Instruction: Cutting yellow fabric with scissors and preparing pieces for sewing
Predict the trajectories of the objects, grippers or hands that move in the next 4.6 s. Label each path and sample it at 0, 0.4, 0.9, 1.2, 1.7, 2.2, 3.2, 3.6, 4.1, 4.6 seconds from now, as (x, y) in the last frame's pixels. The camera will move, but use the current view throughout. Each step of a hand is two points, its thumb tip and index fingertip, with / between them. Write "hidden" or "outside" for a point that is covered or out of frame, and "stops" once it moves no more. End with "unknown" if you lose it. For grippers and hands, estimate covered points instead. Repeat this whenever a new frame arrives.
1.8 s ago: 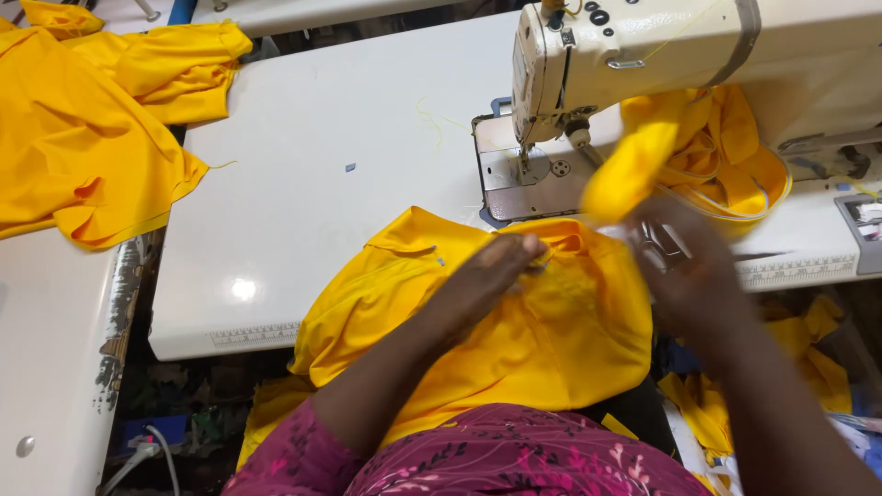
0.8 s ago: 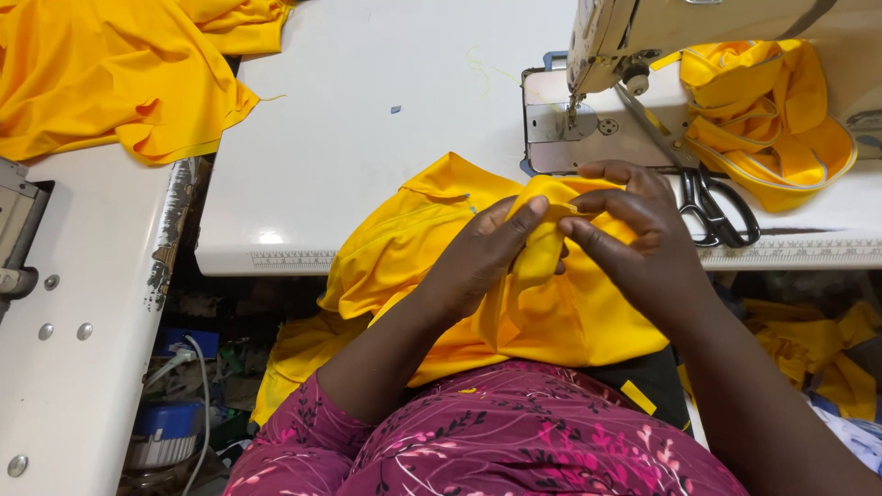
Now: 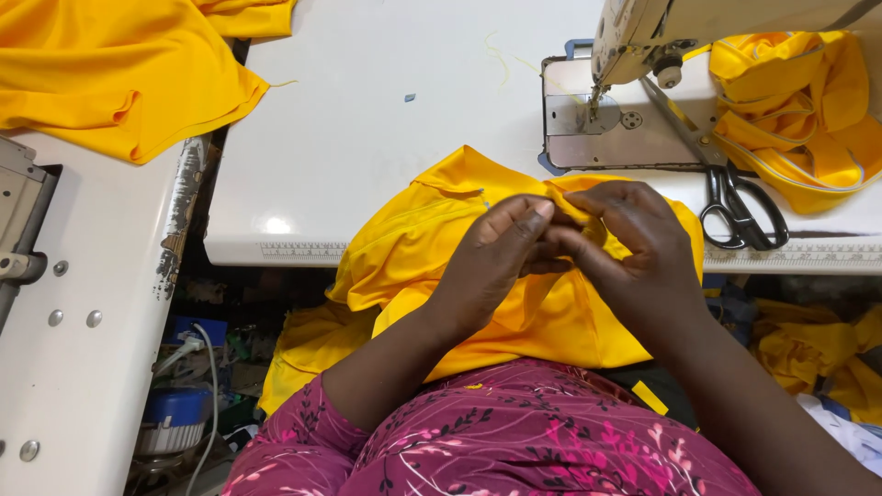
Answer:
yellow shirt: (503, 282) (503, 282) (503, 282) (515, 265) (519, 263) (521, 279) (520, 290) (430, 220) (476, 201) (490, 183)
yellow fabric neckband: (562, 214) (558, 224) (530, 271) (524, 222) (535, 209) (551, 223) (517, 231) (378, 69) (582, 146) (585, 129)
left hand: (547, 209)/(562, 214) (550, 216)/(542, 227) (515, 273)/(515, 260) (509, 187)/(505, 185) (516, 182)/(509, 178) (537, 210)/(525, 205) (485, 214)/(483, 218) (343, 36)/(347, 45) (584, 116)/(575, 116) (586, 95)/(576, 85)
right hand: (561, 236)/(574, 199) (569, 222)/(564, 200) (557, 271)/(546, 262) (535, 202)/(543, 195) (552, 194)/(562, 192) (577, 212)/(594, 215) (553, 238)/(567, 244) (436, 99)/(443, 117) (605, 167)/(609, 151) (607, 164)/(608, 138)

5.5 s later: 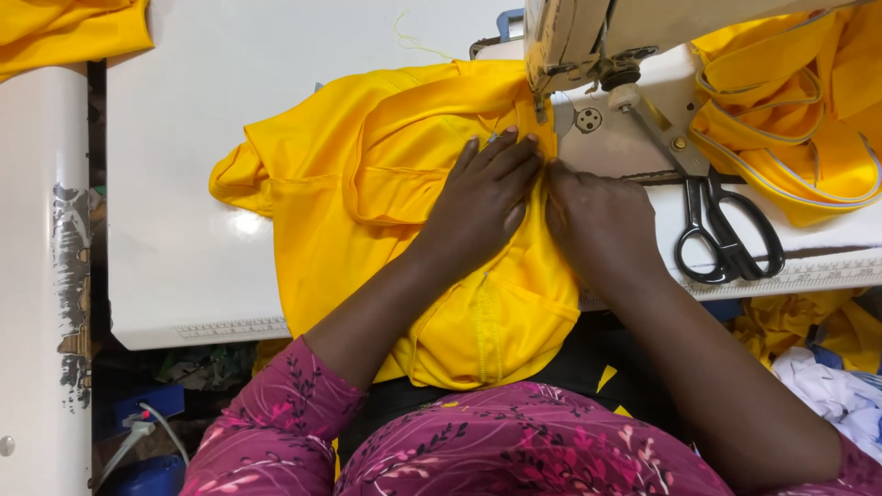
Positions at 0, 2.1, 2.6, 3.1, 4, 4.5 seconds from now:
yellow shirt: (407, 227) (410, 207) (410, 203) (407, 221) (361, 251) (396, 217)
yellow fabric neckband: (434, 138) (426, 100) (424, 97) (417, 124) (417, 124) (421, 86)
left hand: (524, 198)/(538, 164) (510, 158)/(534, 124) (509, 156)/(533, 123) (530, 266)/(501, 242) (480, 296)/(493, 272) (495, 121)/(505, 96)

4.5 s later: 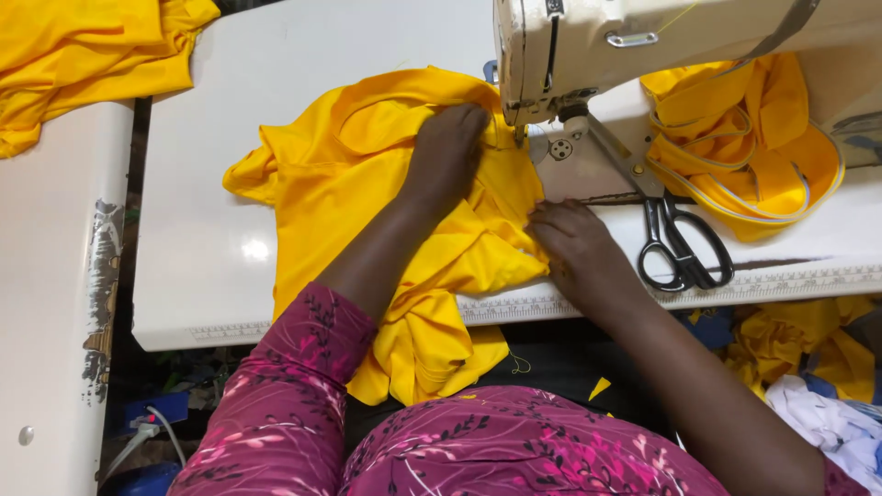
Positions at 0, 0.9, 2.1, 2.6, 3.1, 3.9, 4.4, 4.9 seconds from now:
yellow shirt: (393, 220) (375, 232) (372, 232) (372, 229) (375, 228) (366, 273) (338, 304) (368, 282)
yellow fabric neckband: (413, 110) (434, 149) (431, 159) (430, 150) (434, 148) (411, 239) (376, 359) (445, 287)
left hand: (479, 143)/(487, 123) (479, 184)/(484, 162) (517, 221)/(521, 212) (518, 210)/(520, 202) (520, 210)/(529, 198) (382, 292)/(379, 290) (460, 324)/(482, 305) (463, 358)/(439, 349)
right hand: (548, 247)/(528, 229) (531, 253)/(515, 231) (524, 249)/(520, 239) (524, 245)/(517, 233) (532, 239)/(527, 229) (496, 291)/(500, 276) (470, 345)/(475, 346) (517, 333)/(501, 317)

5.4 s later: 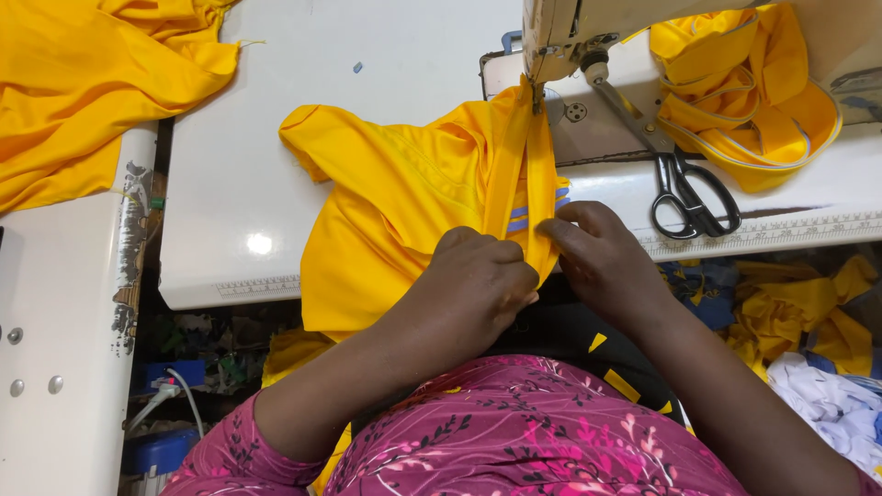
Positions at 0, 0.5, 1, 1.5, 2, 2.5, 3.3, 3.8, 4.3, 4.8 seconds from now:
yellow shirt: (413, 214) (419, 219) (416, 205) (412, 198) (403, 179) (407, 183) (386, 203) (393, 211) (408, 217) (410, 211)
yellow fabric neckband: (524, 179) (548, 179) (546, 168) (542, 155) (516, 96) (508, 85) (514, 138) (520, 158) (541, 162) (538, 158)
left hand: (525, 300)/(513, 301) (512, 198)/(485, 202) (534, 211)/(533, 204) (544, 211)/(535, 187) (531, 138)/(526, 116) (495, 123)/(469, 121) (509, 212)/(500, 206) (521, 233)/(507, 241) (525, 190)/(536, 179) (523, 201)/(524, 192)
right hand: (556, 246)/(536, 225) (562, 261)/(561, 257) (560, 260)/(557, 259) (545, 251)/(546, 247) (543, 177)/(541, 175) (549, 153)/(532, 132) (446, 269)/(450, 250) (528, 216)/(532, 195) (550, 236)/(546, 228) (542, 239)/(537, 232)

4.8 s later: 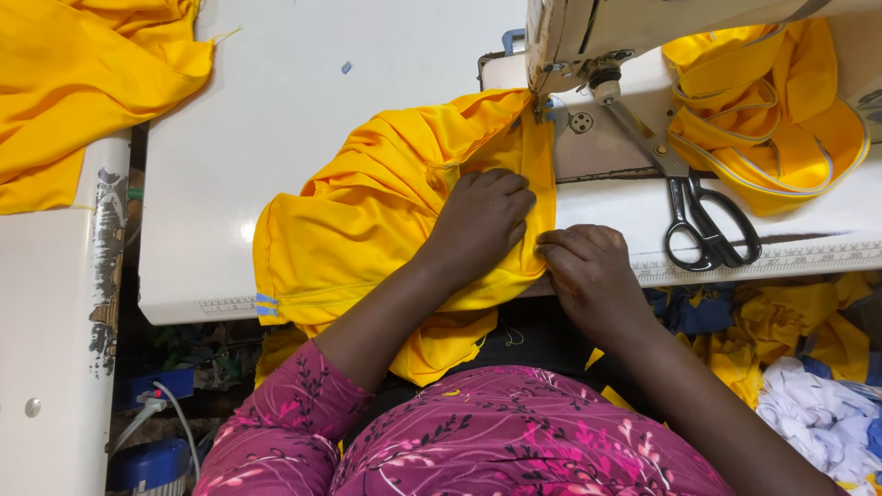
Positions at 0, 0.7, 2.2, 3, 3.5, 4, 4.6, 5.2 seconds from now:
yellow shirt: (402, 227) (400, 205) (384, 218) (393, 229) (394, 242) (385, 253) (388, 246) (405, 237)
yellow fabric neckband: (540, 172) (534, 125) (499, 109) (510, 129) (510, 124) (492, 172) (491, 206) (518, 225)
left hand: (524, 217)/(525, 208) (533, 164)/(529, 138) (347, 173)/(353, 143) (350, 196)/(361, 153) (384, 200)/(382, 192) (370, 230)/(372, 214) (446, 283)/(447, 275) (498, 328)/(498, 318)
right hand: (543, 260)/(538, 254) (542, 205)/(536, 199) (536, 167)/(524, 162) (531, 161)/(519, 162) (535, 161)/(518, 140) (533, 169)/(517, 154) (516, 204)/(501, 171) (534, 222)/(533, 229)

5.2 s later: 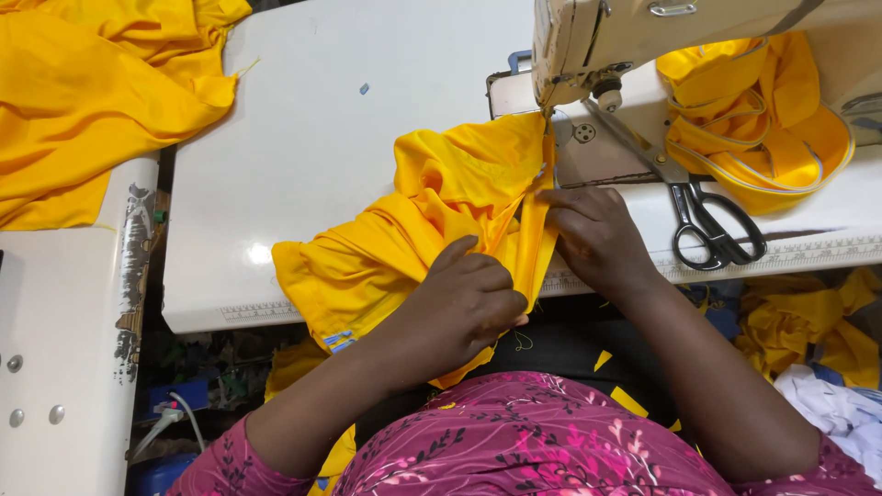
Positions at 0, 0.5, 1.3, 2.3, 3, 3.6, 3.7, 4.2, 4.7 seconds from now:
yellow shirt: (427, 234) (424, 232) (429, 222) (415, 193) (413, 213) (424, 223) (429, 217) stops
yellow fabric neckband: (533, 220) (552, 179) (553, 158) (535, 123) (534, 142) (547, 165) (552, 160) (551, 167) (548, 167)
left hand: (518, 316)/(518, 306) (520, 184)/(496, 182) (548, 188)/(555, 183) (524, 142)/(532, 133) (502, 209)/(500, 196) (556, 252)/(539, 250) (562, 253)/(544, 250) (549, 183)/(507, 188) (537, 206)/(539, 191)
right hand: (547, 220)/(547, 226) (562, 251)/(561, 244) (569, 243)/(565, 233) (546, 187)/(549, 189) (549, 183)/(533, 176) (550, 240)/(549, 236) (551, 240)/(554, 239) (545, 256)/(549, 257) (540, 256)/(544, 255)

